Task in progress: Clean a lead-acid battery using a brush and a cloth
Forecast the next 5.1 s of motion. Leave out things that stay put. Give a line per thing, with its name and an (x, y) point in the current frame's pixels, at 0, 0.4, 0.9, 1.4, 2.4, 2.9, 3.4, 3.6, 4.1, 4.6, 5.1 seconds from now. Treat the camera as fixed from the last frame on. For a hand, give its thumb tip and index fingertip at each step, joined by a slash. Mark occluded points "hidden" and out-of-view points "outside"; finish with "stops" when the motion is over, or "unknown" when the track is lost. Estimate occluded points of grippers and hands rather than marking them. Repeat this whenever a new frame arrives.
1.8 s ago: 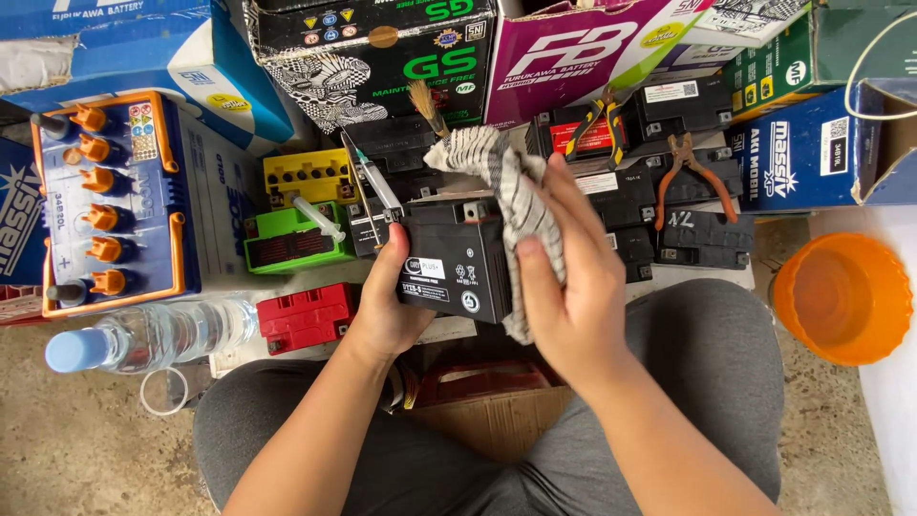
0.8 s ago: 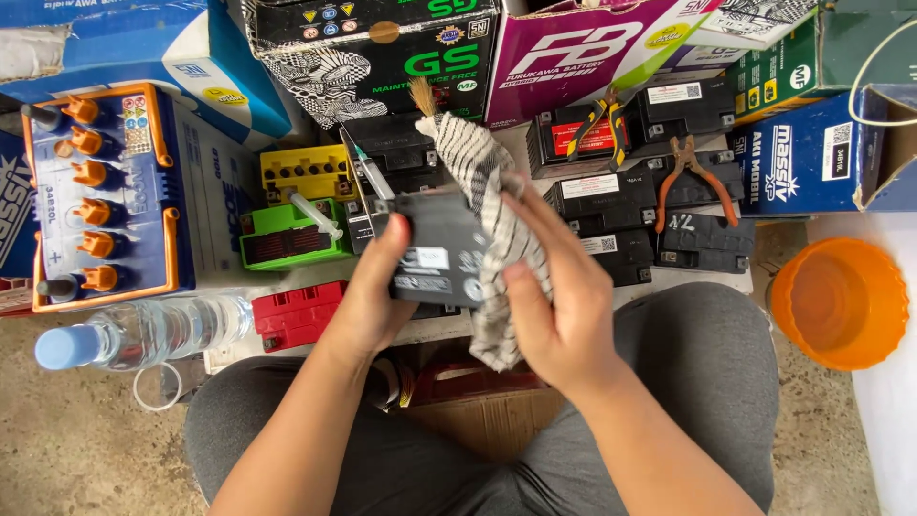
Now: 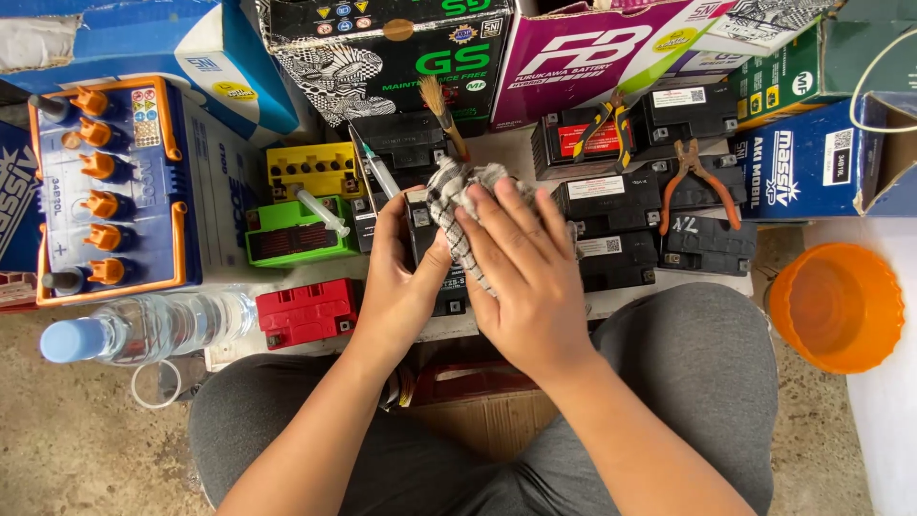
small black battery with red and white warning label: (447, 247) (450, 242) (448, 242) (451, 236) (438, 233) (439, 245) (451, 249) (452, 252) (463, 245) (466, 264) (448, 248)
black and white checkered cloth: (473, 212) (476, 203) (473, 195) (607, 186) (491, 185) (452, 206) (561, 195) (529, 215) (531, 189) (538, 190) (586, 194)
left hand: (447, 238)/(418, 193) (438, 232)/(415, 187) (434, 229)/(414, 187) (394, 226)/(397, 190) (410, 235)/(378, 190) (418, 244)/(386, 200) (381, 237)/(416, 195) (381, 234)/(420, 197) (390, 261)/(413, 201) (395, 273)/(447, 174) (362, 240)/(433, 180)
right hand: (466, 259)/(456, 211) (477, 251)/(474, 204) (468, 253)/(470, 206) (654, 187)/(650, 148) (503, 237)/(501, 196) (474, 258)/(461, 221) (594, 203)/(577, 175) (538, 238)/(529, 219) (547, 226)/(553, 184) (554, 220)/(549, 190) (617, 190)/(612, 164)

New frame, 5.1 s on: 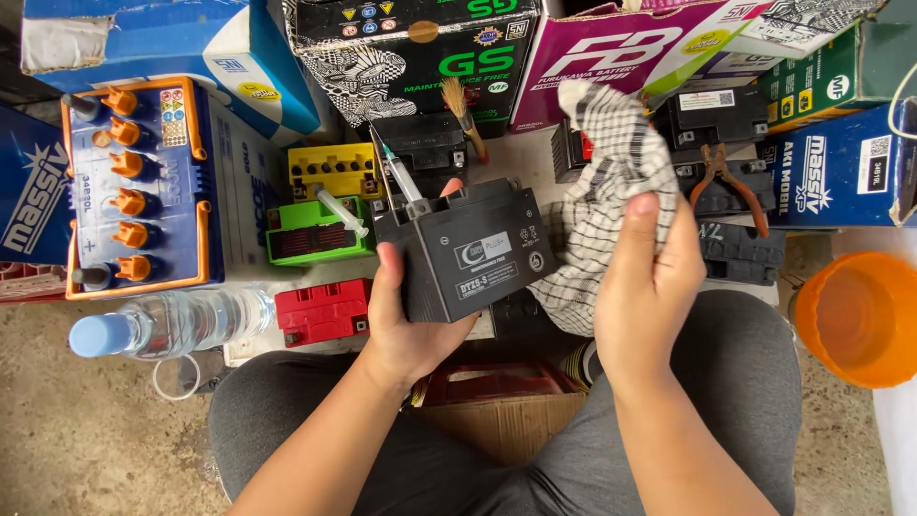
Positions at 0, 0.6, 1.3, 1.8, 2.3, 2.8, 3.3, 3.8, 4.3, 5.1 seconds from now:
small black battery with red and white warning label: (466, 252) (467, 273) (509, 239) (499, 255) (480, 265) (480, 259) (482, 258) (466, 256) (461, 249) (490, 252)
black and white checkered cloth: (609, 201) (505, 216) (561, 175) (572, 181) (563, 181) (543, 189) (553, 180) (523, 190) (518, 206) (549, 214)
left hand: (379, 243)/(452, 183) (405, 243)/(459, 185) (427, 244)/(430, 185) (463, 256)/(450, 176) (483, 280)/(429, 181) (482, 270)/(430, 181) (478, 271)/(423, 175) (464, 263)/(405, 172) (469, 261)/(407, 166) (507, 270)/(434, 174)
right hand: (642, 198)/(637, 170) (533, 276)/(523, 222) (546, 258)/(575, 186) (557, 251)/(596, 182) (582, 248)/(580, 190) (571, 246)/(563, 190) (576, 227)/(565, 174) (555, 247)/(539, 188) (526, 274)/(519, 218) (558, 228)/(568, 194)

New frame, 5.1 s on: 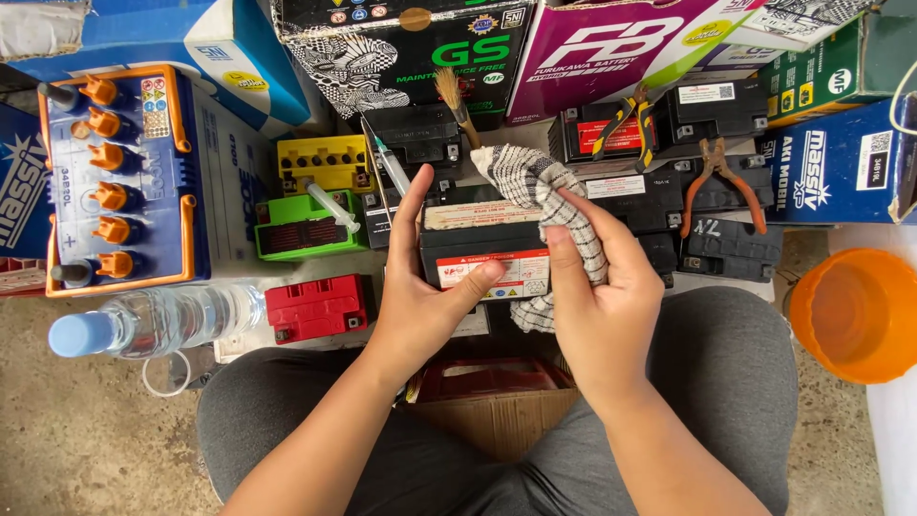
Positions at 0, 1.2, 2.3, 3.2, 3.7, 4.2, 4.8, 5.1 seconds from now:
small black battery with red and white warning label: (484, 251) (519, 245) (492, 242) (529, 235) (530, 232) (536, 234) (537, 234) (506, 245)
black and white checkered cloth: (545, 212) (612, 222) (556, 195) (509, 229) (510, 229) (517, 228) (516, 228) (575, 226)
left hand: (502, 269)/(428, 170) (523, 308)/(464, 180) (516, 290)/(468, 178) (506, 287)/(471, 194) (501, 290)/(474, 198) (503, 288)/(471, 196) (506, 299)/(475, 196) (521, 301)/(476, 191)
right hand: (554, 227)/(565, 192) (647, 200)/(659, 169) (516, 248)/(514, 212) (462, 275)/(454, 245) (468, 276)/(462, 251) (475, 274)/(473, 253) (474, 282)/(466, 256) (548, 268)/(543, 244)

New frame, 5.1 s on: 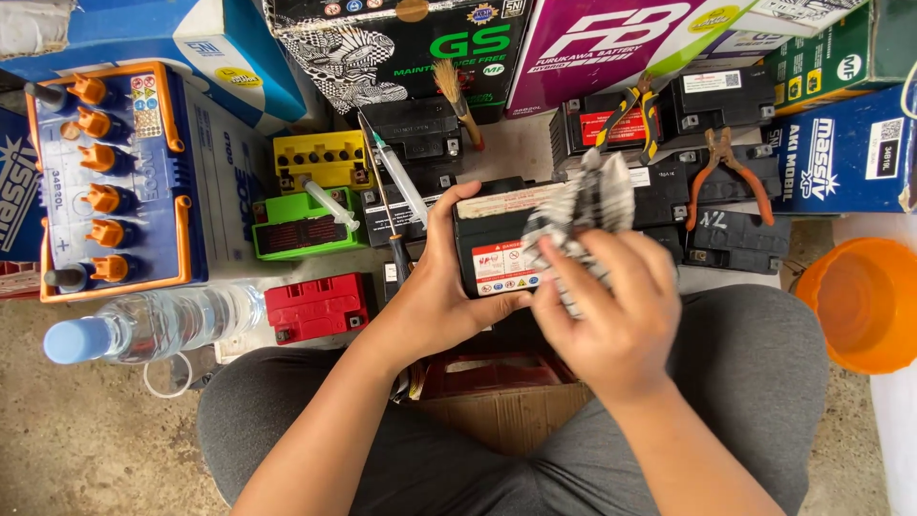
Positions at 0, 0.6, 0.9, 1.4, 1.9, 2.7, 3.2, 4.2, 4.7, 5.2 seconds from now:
small black battery with red and white warning label: (509, 242) (515, 242) (537, 238) (513, 241) (517, 241) (515, 244) (514, 244) (542, 236) (494, 248) (507, 244)
black and white checkered cloth: (580, 222) (600, 223) (515, 235) (587, 218) (599, 216) (596, 212) (592, 209) (519, 229) (557, 221) (579, 214)
left hand: (525, 299)/(477, 188) (525, 302)/(481, 189) (512, 295)/(474, 197) (524, 300)/(479, 189) (526, 301)/(480, 190) (526, 302)/(482, 191) (526, 302)/(482, 192) (504, 285)/(487, 204) (511, 301)/(476, 195) (528, 299)/(480, 190)
right hand: (553, 266)/(547, 242) (575, 255)/(570, 234) (469, 289)/(469, 270) (556, 257)/(555, 233) (580, 251)/(578, 232) (570, 241)/(578, 217) (571, 243)/(560, 224) (468, 272)/(456, 251) (516, 268)/(508, 241) (549, 258)/(548, 233)

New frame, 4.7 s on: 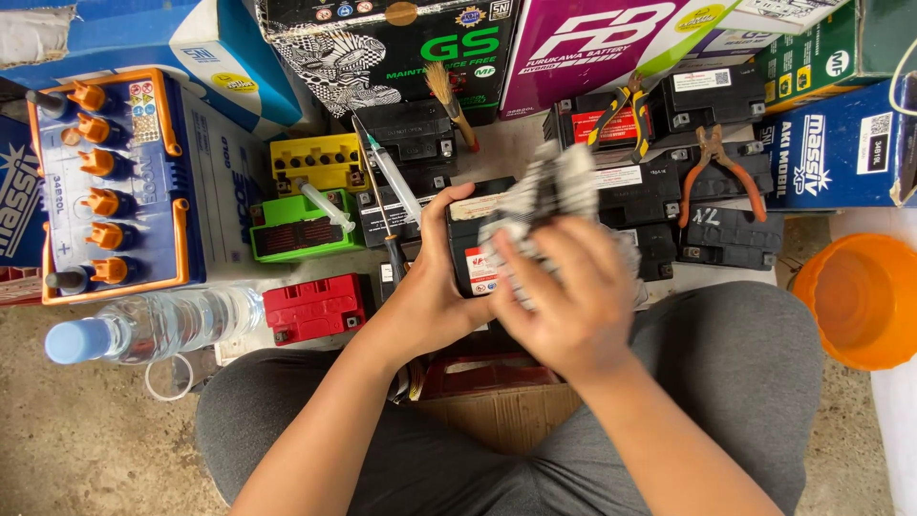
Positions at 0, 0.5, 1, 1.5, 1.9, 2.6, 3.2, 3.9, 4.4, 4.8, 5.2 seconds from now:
small black battery with red and white warning label: (487, 244) (498, 239) (500, 239) (487, 241) (531, 230) (516, 235) (504, 255) (465, 243) (417, 234) (441, 254) (436, 244)
black and white checkered cloth: (547, 215) (568, 208) (573, 206) (540, 218) (514, 226) (574, 251) (580, 271) (506, 366) (602, 314) (563, 193) (437, 254)
left hand: (505, 295)/(468, 191) (520, 293)/(472, 186) (519, 296)/(472, 187) (508, 290)/(469, 189) (502, 284)/(469, 190) (522, 292)/(470, 181) (493, 281)/(419, 154) (381, 285)/(422, 145) (320, 213)/(412, 179) (366, 222)/(452, 172) (336, 202)/(455, 178)
right hand: (508, 262)/(498, 235) (539, 251)/(538, 227) (544, 249)/(544, 231) (503, 263)/(498, 243) (472, 271)/(459, 249) (595, 204)/(572, 172) (526, 269)/(539, 189) (500, 263)/(499, 225) (604, 250)/(580, 239) (601, 240)/(642, 99) (452, 329)/(419, 289)

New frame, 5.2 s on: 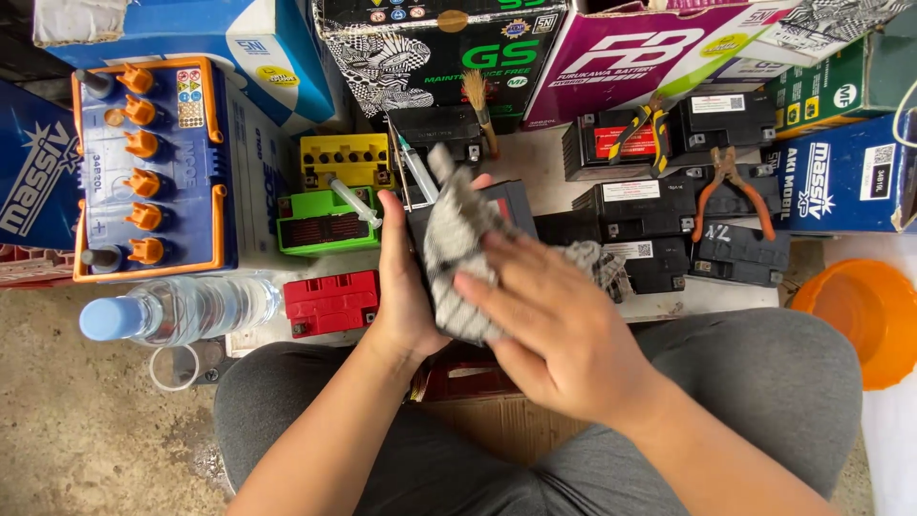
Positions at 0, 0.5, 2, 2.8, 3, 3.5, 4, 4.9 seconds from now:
small black battery with red and white warning label: (470, 244) (485, 293) (487, 299) (492, 299) (443, 282) (481, 300) (449, 236) (418, 256)
black and white checkered cloth: (480, 251) (501, 200) (529, 170) (536, 159) (480, 206) (512, 187) (444, 242) (466, 229)
left hand: (379, 197)/(491, 181) (429, 207)/(527, 211) (438, 220)/(527, 214) (449, 225)/(533, 214) (382, 202)/(500, 195) (424, 224)/(507, 212) (336, 186)/(448, 162) (341, 186)/(459, 187)
right hand: (487, 325)/(466, 282) (513, 257)/(513, 188) (553, 220)/(559, 153) (566, 203)/(571, 138) (487, 284)/(492, 214) (539, 198)/(528, 136) (451, 334)/(435, 269) (472, 314)/(467, 255)

